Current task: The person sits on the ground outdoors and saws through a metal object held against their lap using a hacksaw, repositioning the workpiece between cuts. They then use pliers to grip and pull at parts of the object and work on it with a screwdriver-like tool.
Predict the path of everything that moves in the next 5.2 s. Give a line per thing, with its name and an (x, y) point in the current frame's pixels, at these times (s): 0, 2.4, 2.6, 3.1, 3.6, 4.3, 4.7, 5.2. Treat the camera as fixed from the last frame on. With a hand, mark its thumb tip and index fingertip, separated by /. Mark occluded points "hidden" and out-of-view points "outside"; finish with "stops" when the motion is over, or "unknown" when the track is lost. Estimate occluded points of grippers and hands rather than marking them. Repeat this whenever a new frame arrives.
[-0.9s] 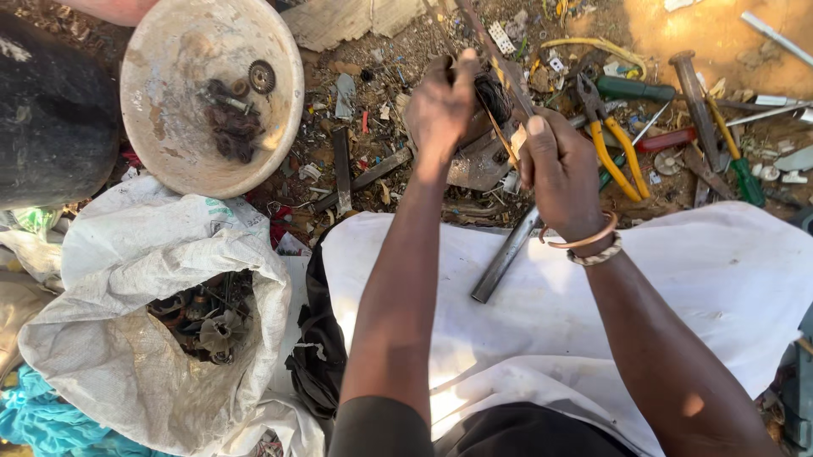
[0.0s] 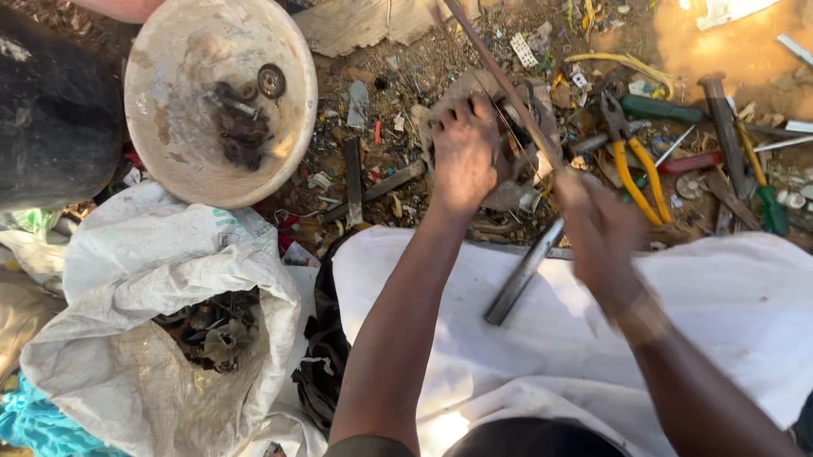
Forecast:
rusty hacksaw: (518, 108) (537, 107) (582, 158) (558, 151) (557, 142) (544, 150) (587, 181) (573, 164)
dark metal motor part: (506, 129) (517, 136) (527, 135) (518, 136) (521, 136) (525, 135) stops
left hand: (485, 155)/(469, 104) (505, 141)/(491, 102) (501, 139)/(481, 105) (507, 139)/(482, 98) (499, 141)/(481, 111) (500, 135)/(485, 98) (502, 138)/(486, 106) (508, 141)/(491, 103)
right hand: (568, 175)/(553, 194) (585, 155)/(568, 176) (656, 255)/(626, 254) (629, 252)/(608, 253) (627, 235)/(606, 238) (593, 219)/(578, 199) (664, 279)/(639, 280) (634, 256)/(614, 250)

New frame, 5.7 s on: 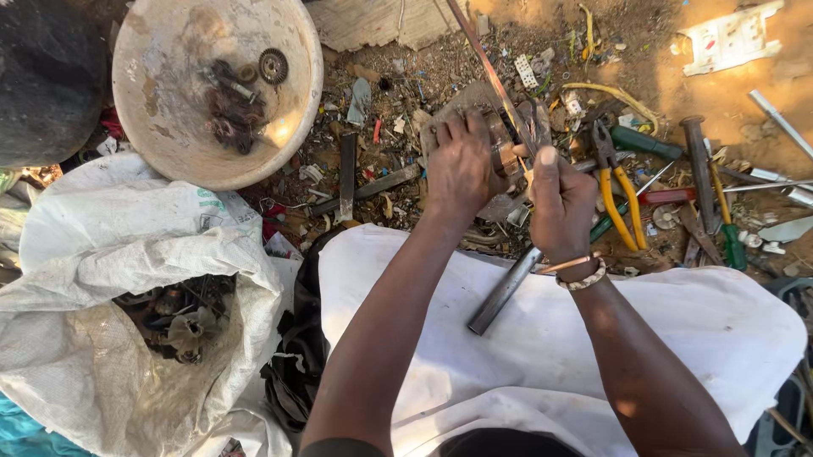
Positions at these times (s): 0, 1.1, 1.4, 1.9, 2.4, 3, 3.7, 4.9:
rusty hacksaw: (495, 83) (497, 75) (551, 185) (548, 185) (540, 175) (562, 194) (522, 155) (498, 63)
left hand: (502, 171)/(469, 104) (508, 166)/(477, 118) (516, 176)/(474, 113) (511, 180)/(473, 112) (509, 176)/(473, 119) (504, 177)/(473, 122) (496, 190)/(465, 113) (498, 171)/(476, 118)
right hand: (548, 158)/(525, 166) (527, 160)/(522, 167) (608, 280)/(586, 273) (596, 282)/(583, 268) (594, 279)/(587, 263) (613, 284)/(587, 283) (564, 235)/(543, 240) (538, 153)/(527, 169)

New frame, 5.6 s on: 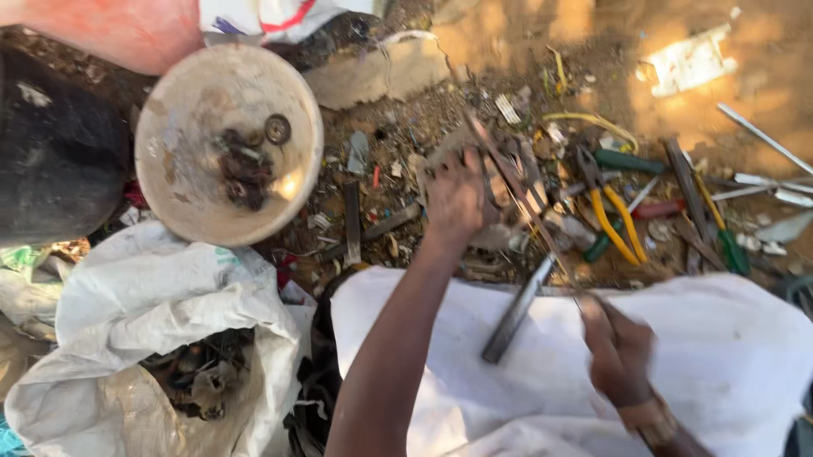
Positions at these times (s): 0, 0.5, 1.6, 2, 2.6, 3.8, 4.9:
rusty hacksaw: (531, 216) (537, 215) (561, 235) (514, 172) (534, 209) (504, 164) (471, 114)
right hand: (582, 292)/(567, 279) (580, 277)/(561, 270) (601, 298)/(582, 289) (562, 251)/(560, 263) (581, 286)/(568, 269) (553, 238)/(542, 251) (514, 191)/(508, 210)

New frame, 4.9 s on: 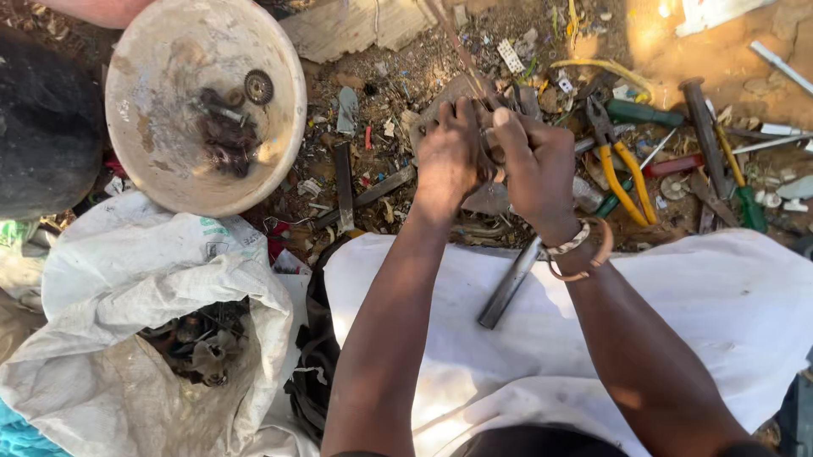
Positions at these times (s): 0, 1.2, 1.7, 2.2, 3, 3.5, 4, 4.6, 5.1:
rusty hacksaw: (465, 61) (517, 155) (540, 182) (535, 178) (526, 196) (524, 169) (529, 178) (500, 65) (497, 55)
dark metal motor part: (489, 127) (498, 127) (501, 126) (500, 126) (492, 127) (493, 122) (500, 124) (475, 127) (468, 123)
left hand: (479, 137)/(459, 98) (475, 140)/(460, 100) (475, 152)/(463, 101) (467, 130)/(464, 91) (456, 115)/(449, 115) (469, 111)/(444, 104) (470, 88)/(470, 108) (470, 106)/(456, 106) (452, 103)/(446, 123)
right hand: (512, 148)/(506, 170) (567, 245)/(552, 235) (590, 270)/(573, 263) (581, 256)/(565, 257) (582, 288)/(574, 259) (571, 263)/(556, 279) (577, 278)/(554, 276) (537, 142)/(505, 158) (534, 121)/(508, 153)

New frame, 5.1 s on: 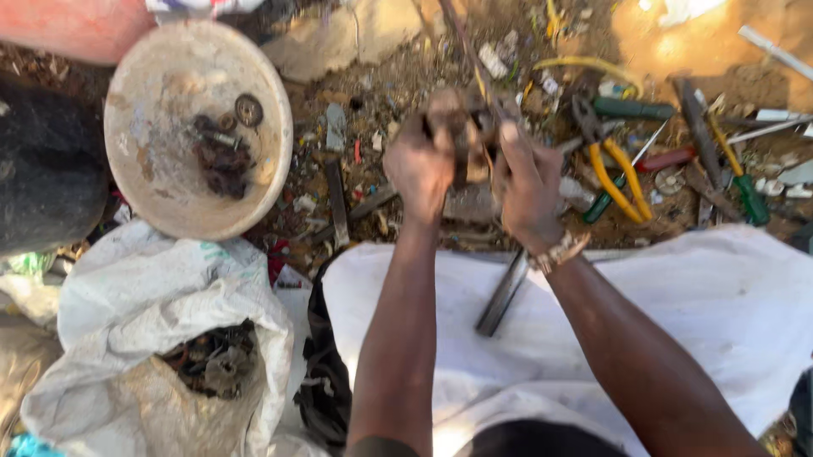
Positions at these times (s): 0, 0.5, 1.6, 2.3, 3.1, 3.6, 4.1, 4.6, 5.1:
rusty hacksaw: (473, 63) (457, 66) (533, 164) (486, 113) (510, 142) (485, 123) (475, 109) (475, 99) (460, 95)
dark metal motor part: (455, 129) (472, 147) (491, 143) (488, 137) stops
left hand: (437, 111)/(434, 130) (482, 185)/(449, 120) (463, 138)/(450, 111) (478, 177)/(438, 106) (468, 178)/(447, 113) (460, 177)/(448, 123) (458, 150)/(447, 113) (491, 164)/(453, 126) (474, 158)/(446, 116)
right hand: (514, 127)/(493, 159) (515, 134)/(490, 155) (595, 246)/(568, 240) (529, 174)/(516, 194) (546, 239)/(540, 217) (545, 192)/(539, 225) (537, 172)/(537, 215) (529, 156)/(535, 197) (507, 171)/(499, 189)

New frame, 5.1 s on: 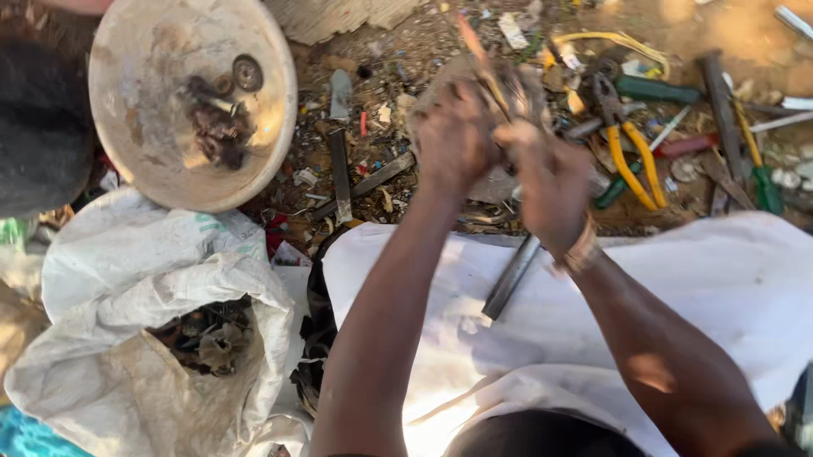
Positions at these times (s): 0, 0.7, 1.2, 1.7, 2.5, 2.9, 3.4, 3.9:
rusty hacksaw: (483, 63) (518, 110) (502, 110) (515, 113) (469, 38) (488, 63) (488, 67) (479, 40)
left hand: (486, 135)/(459, 89) (480, 138)/(460, 84) (489, 133)/(463, 77) (491, 135)/(468, 80) (499, 146)/(464, 87) (492, 139)/(462, 84) (498, 142)/(460, 97) (493, 143)/(478, 94)
right hand: (528, 148)/(516, 168) (586, 216)/(575, 241) (564, 205)/(564, 236) (578, 207)/(569, 235) (526, 104)/(517, 144) (543, 133)/(535, 155) (534, 153)/(520, 173) (535, 133)/(535, 174)

